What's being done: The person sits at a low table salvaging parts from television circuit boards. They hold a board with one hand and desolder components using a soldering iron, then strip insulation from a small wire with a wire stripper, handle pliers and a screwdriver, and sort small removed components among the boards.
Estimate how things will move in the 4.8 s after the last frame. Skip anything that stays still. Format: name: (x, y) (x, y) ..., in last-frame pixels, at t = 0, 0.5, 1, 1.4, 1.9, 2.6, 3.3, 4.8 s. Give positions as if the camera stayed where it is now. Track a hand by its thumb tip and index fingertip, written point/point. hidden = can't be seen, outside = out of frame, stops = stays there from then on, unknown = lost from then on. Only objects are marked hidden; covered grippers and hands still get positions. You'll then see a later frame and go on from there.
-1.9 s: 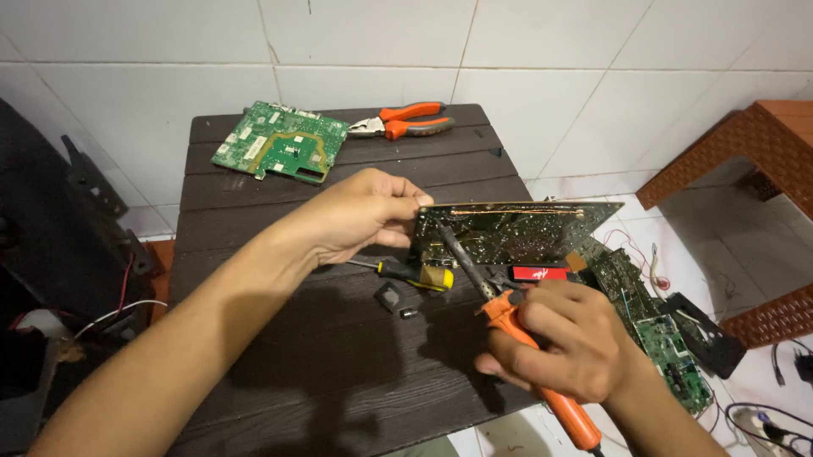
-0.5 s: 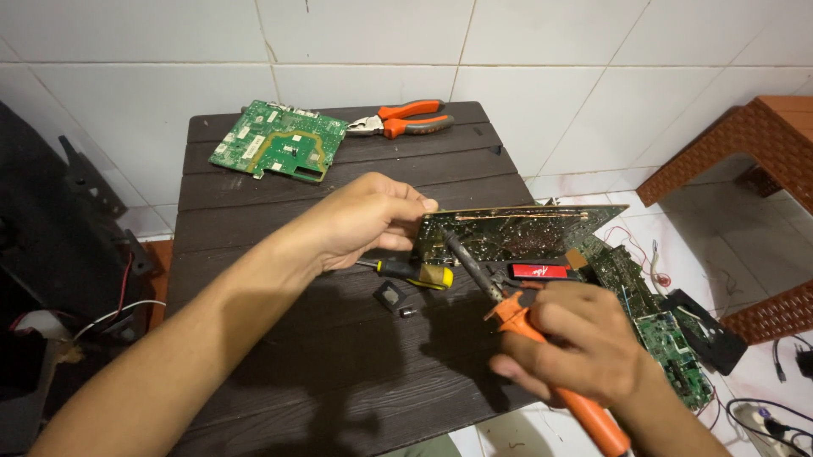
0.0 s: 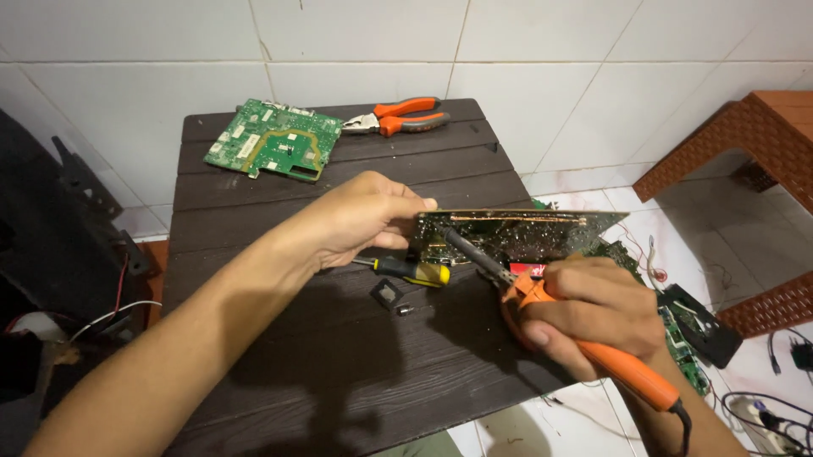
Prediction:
brown and green circuit board: (512, 237) (509, 230) (505, 221) (506, 222) (507, 222) (522, 233) (531, 275) (476, 208)
orange soldering iron: (549, 306) (551, 302) (548, 295) (548, 296) (549, 294) (616, 323) (622, 283) (525, 213)
left hand: (427, 205)/(431, 221) (426, 207)/(421, 222) (417, 197)/(422, 203) (422, 199)/(428, 208) (423, 199)/(424, 210) (434, 224)/(437, 236) (472, 273)/(470, 275) (427, 231)/(423, 227)
right hand: (527, 324)/(525, 323) (536, 319)/(531, 315) (543, 303)/(530, 313) (543, 304)/(527, 314) (541, 306)/(531, 314) (622, 349)/(590, 339) (551, 310)/(580, 288) (493, 232)/(502, 227)

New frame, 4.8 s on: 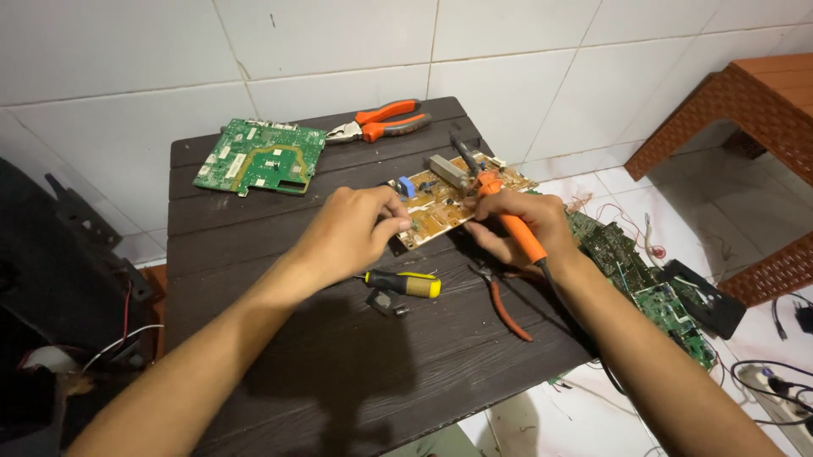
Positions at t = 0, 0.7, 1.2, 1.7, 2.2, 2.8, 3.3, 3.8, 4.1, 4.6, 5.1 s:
brown and green circuit board: (450, 198) (453, 200) (457, 203) (456, 205) (454, 212) (454, 213) (464, 214) (443, 198) (451, 192) (457, 182) (456, 185)
orange soldering iron: (498, 198) (497, 202) (506, 202) (516, 197) (515, 198) (521, 198) (533, 189) (492, 120) (490, 121) (619, 173) (539, 272)
left hand: (404, 226)/(401, 222) (405, 227)/(406, 221) (404, 225)/(411, 217) (412, 212)/(416, 211) (415, 237)/(419, 229) (423, 234)/(421, 225) (425, 234)/(420, 219) (400, 191)/(402, 191) (397, 194)/(401, 194) (381, 204)/(391, 194) (393, 205)/(399, 202)
right hand: (469, 220)/(477, 215) (473, 222)/(479, 221) (471, 217)/(480, 218) (479, 212)/(494, 214) (481, 215)/(496, 219) (490, 215)/(507, 217) (492, 204)/(507, 208) (453, 150)/(464, 137) (449, 152)/(458, 131) (649, 194)/(602, 196) (544, 283)/(520, 290)

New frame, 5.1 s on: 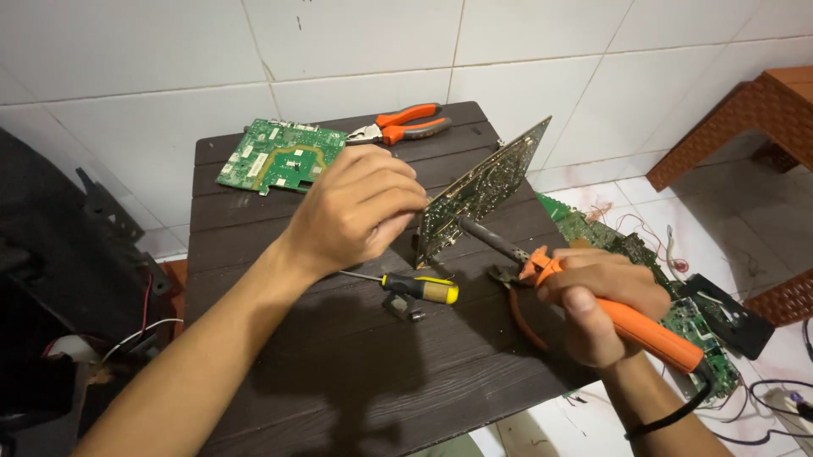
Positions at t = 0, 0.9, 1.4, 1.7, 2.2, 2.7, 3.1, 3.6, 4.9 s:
brown and green circuit board: (481, 190) (484, 192) (482, 192) (482, 192) (484, 191) (484, 191) (485, 192) (489, 188) (464, 149)
orange soldering iron: (567, 283) (558, 278) (563, 259) (563, 252) (565, 245) (550, 280) (516, 318) (511, 318) (535, 212)
left hand: (417, 208)/(424, 206) (413, 202)/(425, 212) (415, 197)/(427, 202) (414, 200)/(429, 207) (413, 210)/(429, 207) (409, 207)/(425, 207) (412, 209)/(426, 207) (424, 203)/(432, 197) (403, 180)/(395, 175)
right hand: (572, 295)/(546, 300) (562, 285)/(540, 296) (569, 264)/(542, 273) (576, 251)/(547, 267) (578, 244)/(551, 253) (551, 286)/(549, 307) (499, 329)/(494, 327) (492, 330)/(488, 325) (487, 233)/(507, 217)

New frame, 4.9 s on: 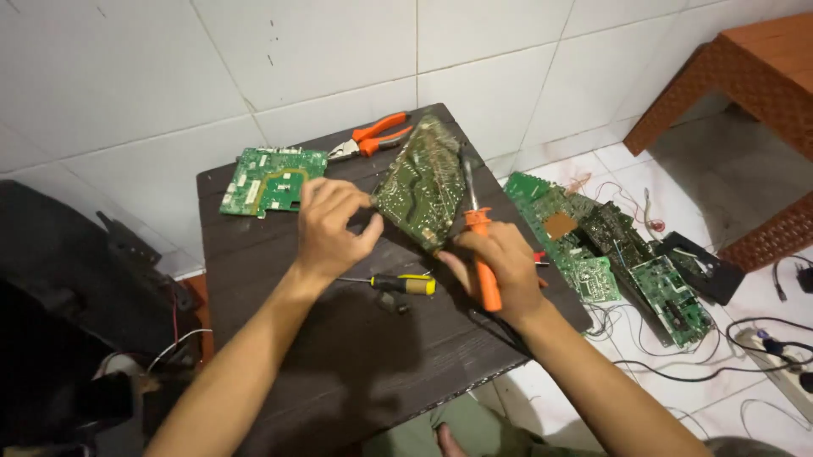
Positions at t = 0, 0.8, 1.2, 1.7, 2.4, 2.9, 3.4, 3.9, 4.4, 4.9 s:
brown and green circuit board: (422, 184) (439, 209) (440, 204) stops
orange soldering iron: (479, 232) (487, 242) (490, 184) (494, 216) (492, 232) (491, 230) stops
left hand: (378, 210)/(370, 208) (414, 273)/(399, 259) (408, 263)/(399, 255) (405, 257)/(400, 250) stops
right hand: (444, 250)/(456, 238) (471, 265)/(465, 253) (485, 191)/(481, 177) (520, 183)/(507, 221) (508, 210)/(507, 238) (505, 209)/(504, 238) (503, 209)/(499, 238) (502, 201)/(498, 233) stops

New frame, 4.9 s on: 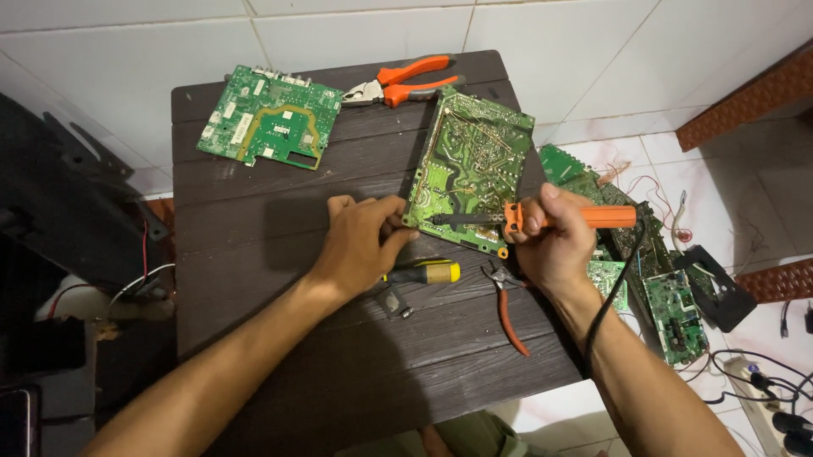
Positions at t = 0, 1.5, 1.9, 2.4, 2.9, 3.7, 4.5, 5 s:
right hand: (553, 186)/(539, 227) (541, 187)/(520, 234) (537, 185)/(517, 232) (535, 188)/(517, 234) (549, 182)/(534, 225) (552, 183)/(537, 224) (551, 187)/(543, 224) (539, 188)/(535, 228)

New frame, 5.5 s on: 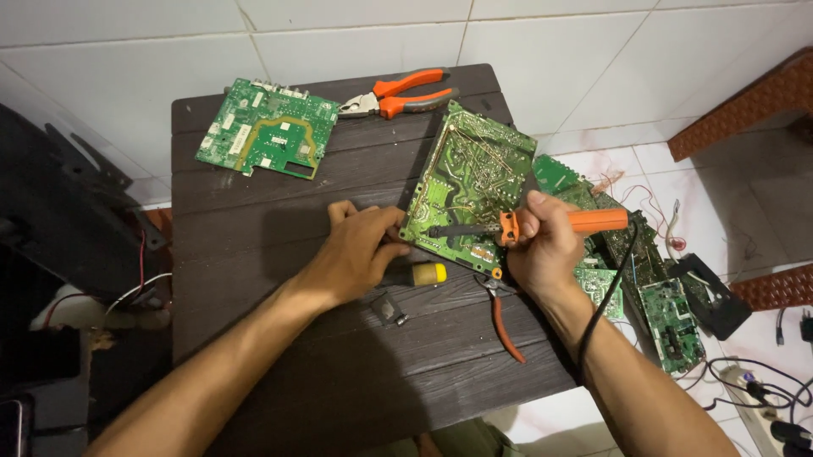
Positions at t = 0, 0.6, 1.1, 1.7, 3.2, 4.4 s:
brown and green circuit board: (467, 187) (467, 187) (469, 182) (552, 227) (536, 234) (528, 221)
orange soldering iron: (525, 226) (526, 226) (541, 218) (658, 391) (540, 430) (633, 416)
left hand: (405, 248)/(403, 238) (402, 251)/(404, 239) (408, 241)/(408, 220) (474, 274)/(497, 256) (474, 239)/(470, 234) (439, 242)/(438, 227)
right hand: (540, 193)/(534, 231) (539, 192)/(533, 230) (571, 180)/(547, 222) (655, 421)/(635, 374) outside/(511, 430) (634, 433)/(636, 424)

